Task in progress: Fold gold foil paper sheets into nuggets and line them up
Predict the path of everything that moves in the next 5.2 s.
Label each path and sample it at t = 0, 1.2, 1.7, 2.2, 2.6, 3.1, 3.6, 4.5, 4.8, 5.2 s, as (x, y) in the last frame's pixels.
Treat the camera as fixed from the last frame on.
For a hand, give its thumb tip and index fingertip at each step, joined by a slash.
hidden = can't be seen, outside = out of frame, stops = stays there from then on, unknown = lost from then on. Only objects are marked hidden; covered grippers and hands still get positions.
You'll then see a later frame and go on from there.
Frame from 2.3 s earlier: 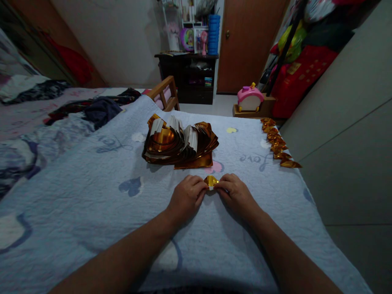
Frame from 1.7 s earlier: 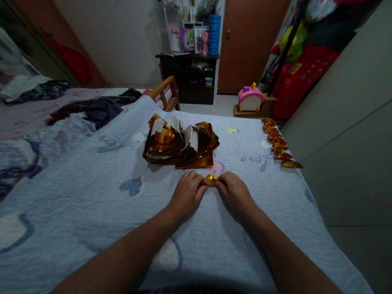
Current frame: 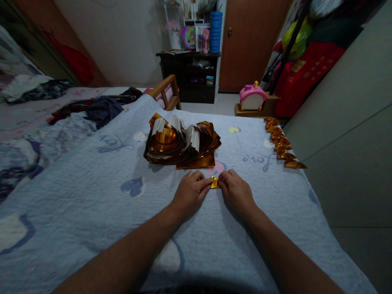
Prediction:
left hand: (210, 186)/(214, 182) (209, 182)/(203, 182) (205, 181)/(203, 183) (204, 181)/(202, 182) (206, 182)/(204, 182) (207, 183)/(203, 183) (205, 183)/(204, 182) (209, 189)/(213, 180) (211, 183)/(214, 180) (211, 182)/(214, 181)
right hand: (222, 181)/(219, 182) (215, 182)/(217, 183) (219, 182)/(220, 180) (226, 181)/(222, 178) (211, 184)/(217, 181) (215, 182)/(218, 179) (226, 183)/(223, 172) (220, 184)/(216, 182) stops

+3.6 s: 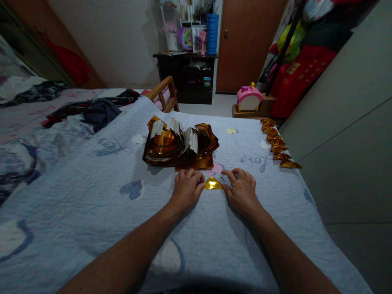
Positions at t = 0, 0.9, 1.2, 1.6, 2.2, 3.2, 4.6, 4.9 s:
left hand: (204, 184)/(203, 184) (208, 190)/(211, 182) (209, 185)/(213, 182) (210, 184)/(213, 182) (210, 186)/(211, 183) (207, 182)/(212, 180) stops
right hand: (225, 184)/(221, 173) (219, 185)/(215, 183) (219, 184)/(215, 185) (219, 185)/(214, 186) (218, 186)/(215, 189) (223, 184)/(219, 185) (222, 184)/(215, 185) (221, 185)/(214, 185)

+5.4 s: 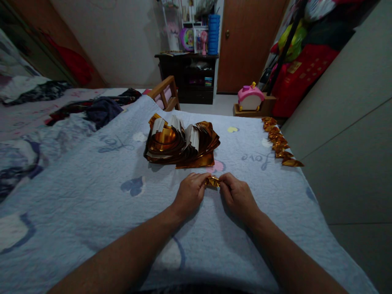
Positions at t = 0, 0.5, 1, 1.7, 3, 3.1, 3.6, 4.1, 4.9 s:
folded gold foil paper: (213, 182) (212, 181) (214, 181) (214, 182) (211, 185) (212, 183) (214, 179) (214, 184) (217, 190)
left hand: (204, 182)/(214, 176) (204, 180)/(211, 175) (209, 181)/(215, 177) (208, 181)/(215, 178) (203, 185)/(211, 178) (205, 190)/(213, 176) (209, 176)/(212, 179) (210, 179)/(205, 185) (210, 187)/(206, 191)
right hand: (222, 183)/(218, 185) (222, 184)/(218, 186) (223, 184)/(220, 187) (222, 185)/(222, 189) (222, 183)/(222, 178) (224, 182)/(224, 177) (224, 182)/(222, 176) (222, 188)/(223, 188) (226, 192)/(224, 192)

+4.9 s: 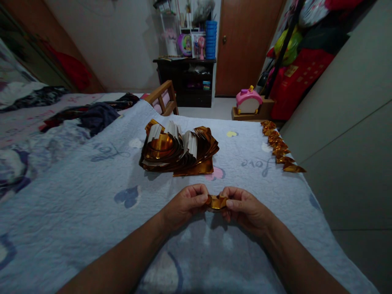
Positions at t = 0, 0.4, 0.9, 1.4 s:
right hand: (226, 204)/(224, 203) (223, 208)/(223, 201) (223, 206)/(222, 204) (223, 215)/(223, 205)

